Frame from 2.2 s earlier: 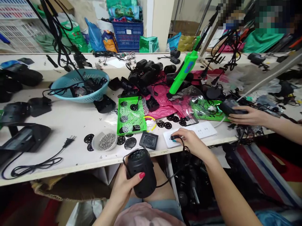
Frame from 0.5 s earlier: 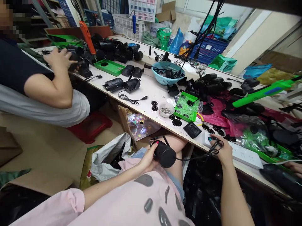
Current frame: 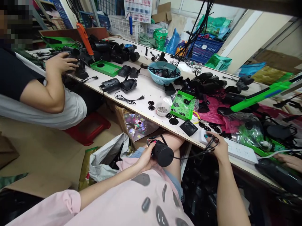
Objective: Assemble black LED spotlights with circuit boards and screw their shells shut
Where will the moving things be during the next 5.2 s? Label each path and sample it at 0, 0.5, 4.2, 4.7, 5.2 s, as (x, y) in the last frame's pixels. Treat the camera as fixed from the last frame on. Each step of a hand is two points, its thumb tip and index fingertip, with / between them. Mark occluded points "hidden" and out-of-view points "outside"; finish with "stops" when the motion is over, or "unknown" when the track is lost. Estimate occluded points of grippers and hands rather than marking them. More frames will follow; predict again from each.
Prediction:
black spotlight housing: (162, 153) (162, 152) (187, 133) (189, 132) (187, 134)
green electric screwdriver: (260, 97) (260, 97) (245, 132) (261, 129) (277, 125)
left hand: (155, 142)/(158, 145) (156, 141)/(158, 143) (188, 120)/(185, 123) (189, 129)/(184, 124) (189, 135)/(183, 125)
right hand: (207, 137)/(207, 133) (232, 129)/(236, 120) (237, 123)/(227, 124) unknown

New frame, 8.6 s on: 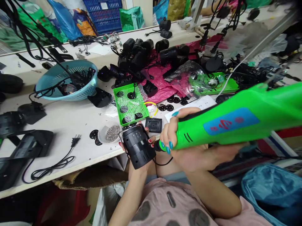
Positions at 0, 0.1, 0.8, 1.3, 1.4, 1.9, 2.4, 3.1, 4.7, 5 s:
black spotlight housing: (138, 146) (138, 144) (144, 148) (136, 146) (136, 147) (135, 148) (139, 145) (148, 148) stops
black half-shell cover: hidden hidden (148, 147) (139, 139) (142, 123) (161, 101) (163, 102) stops
green electric screwdriver: (226, 124) (216, 109) (173, 44) stops
LED module with wired circuit board: hidden hidden hidden (134, 147) (135, 144) (134, 144) (139, 141) (147, 144) (149, 146) (147, 144)
left hand: (124, 135)/(140, 125) (125, 135)/(142, 126) (133, 141)/(139, 137) (126, 139)/(137, 135) (125, 139)/(139, 136) (124, 141)/(142, 140) (129, 138)/(142, 134) (136, 137)/(144, 141) (138, 139)/(149, 140) (138, 140)/(151, 138)

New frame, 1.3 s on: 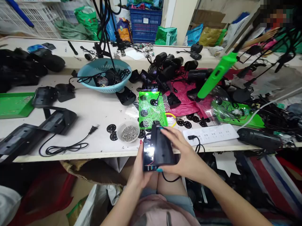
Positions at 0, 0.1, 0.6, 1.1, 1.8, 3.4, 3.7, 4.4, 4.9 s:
black spotlight housing: (151, 153) (152, 154) (151, 155) (155, 153) (166, 159) (166, 161) (163, 159) (161, 157) (162, 157)
black half-shell cover: (163, 148) (170, 133) (182, 115) (185, 117) stops
LED module with wired circuit board: (149, 153) (151, 150) (151, 150) (155, 148) (166, 155) (168, 158) (163, 155) (160, 151) (161, 152)
left hand: (144, 142)/(154, 141) (143, 142)/(156, 143) (141, 144)/(160, 149) (146, 142)/(160, 143) (156, 144)/(162, 151) (157, 147)/(165, 151) (154, 147)/(167, 149) (152, 146)/(166, 146) (151, 147)/(164, 145)
right hand: (161, 165)/(161, 131) (166, 150)/(169, 119) (178, 125)/(182, 106) (186, 130)/(182, 123) (181, 158)/(177, 161) (187, 153)/(175, 154) (193, 152)/(180, 149) (182, 183)/(182, 184) (186, 177)/(180, 174)

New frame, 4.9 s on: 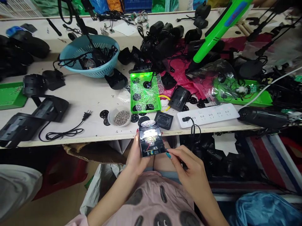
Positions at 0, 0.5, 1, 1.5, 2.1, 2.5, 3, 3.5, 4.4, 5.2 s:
black spotlight housing: (151, 139) (151, 140) (148, 140) (147, 139) (145, 143) (146, 143) (148, 144) (149, 144) (150, 145) (158, 149)
LED module with wired circuit board: (151, 134) (150, 135) (147, 136) (146, 135) (144, 138) (145, 138) (147, 140) (149, 140) (151, 145) (157, 155)
left hand: (141, 129)/(155, 128) (141, 130)/(156, 129) (137, 130)/(149, 129) (139, 132)/(147, 130) (138, 134)/(146, 133) (137, 133)/(148, 132) (138, 133)/(153, 135) (139, 134)/(150, 134) (140, 134)/(153, 133) (147, 139)/(155, 138)
right hand: (172, 156)/(166, 153) (167, 156)/(160, 153) (165, 162)/(153, 152) (165, 158)/(153, 151) (183, 106)/(183, 94) (175, 107)/(177, 87) (176, 107)/(178, 88) (176, 107)/(179, 88) (184, 110)/(185, 110) (166, 150)/(166, 152)

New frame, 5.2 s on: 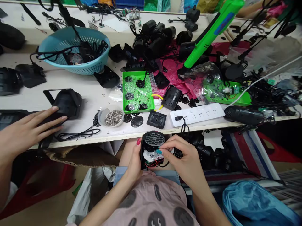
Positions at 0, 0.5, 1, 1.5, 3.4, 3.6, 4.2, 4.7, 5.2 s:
black spotlight housing: (152, 149) (152, 151) (148, 144) (147, 145) hidden (77, 132) (83, 121) stops
green electric screwdriver: (213, 33) (213, 33) (213, 33) (213, 33) (213, 33) (213, 33) (213, 33) (213, 33) (207, 66)
LED module with wired circuit board: (151, 155) (151, 161) (148, 144) (147, 146) (190, 123) (167, 118) (156, 121) (155, 122) (154, 122)
left hand: (141, 140)/(149, 138) (141, 142)/(149, 140) (137, 133)/(148, 132) (136, 134)/(146, 136) unknown
right hand: (160, 149)/(160, 152) (161, 152)/(160, 156) (163, 142)/(159, 145) (158, 144)/(155, 148) (192, 127)/(194, 134) (174, 121)/(172, 123) (164, 127)/(159, 127) (199, 80)/(215, 63) (196, 62)/(192, 63)

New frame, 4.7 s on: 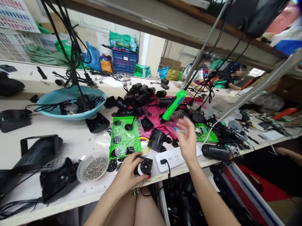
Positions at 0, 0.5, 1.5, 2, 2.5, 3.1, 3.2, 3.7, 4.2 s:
green electric screwdriver: (174, 105) (177, 125) (169, 152) (168, 149) (169, 149) (171, 146) (174, 146) (204, 157) (204, 154)
black perforated pattern disc: (146, 167) (143, 167) (146, 168) (146, 167) (148, 167) (147, 169) (148, 168) (150, 168) (132, 148)
left hand: (145, 175)/(144, 163) (143, 174)/(145, 161) (146, 176)/(146, 164) (146, 175)/(146, 163) (147, 177)/(146, 165) (148, 174)/(148, 165) (146, 174)/(148, 167) (146, 169)/(151, 167) (129, 148)/(133, 143)
right hand: (175, 130)/(183, 119) (170, 122)/(168, 120) (179, 160)/(159, 143) (169, 159)/(162, 139) (166, 159)/(157, 142) (169, 156)/(158, 140) (173, 155)/(162, 139) (210, 168)/(193, 144) (208, 165)/(194, 146)

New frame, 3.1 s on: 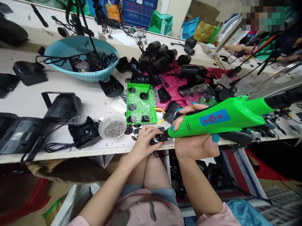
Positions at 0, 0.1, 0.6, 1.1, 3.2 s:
green electric screwdriver: (217, 118) (221, 119) (257, 138) (253, 133) (238, 139)
black perforated pattern disc: (161, 137) (162, 136) (165, 137) (147, 117) (149, 114)
left hand: (162, 141)/(163, 134) (160, 140)/(163, 136) (161, 137)/(166, 136) (143, 116)/(147, 112) (162, 142)/(164, 132)
right hand: (209, 129)/(194, 108) (215, 129)/(199, 108) (264, 151)/(241, 120) (256, 146)/(237, 122) (249, 151)/(220, 127)

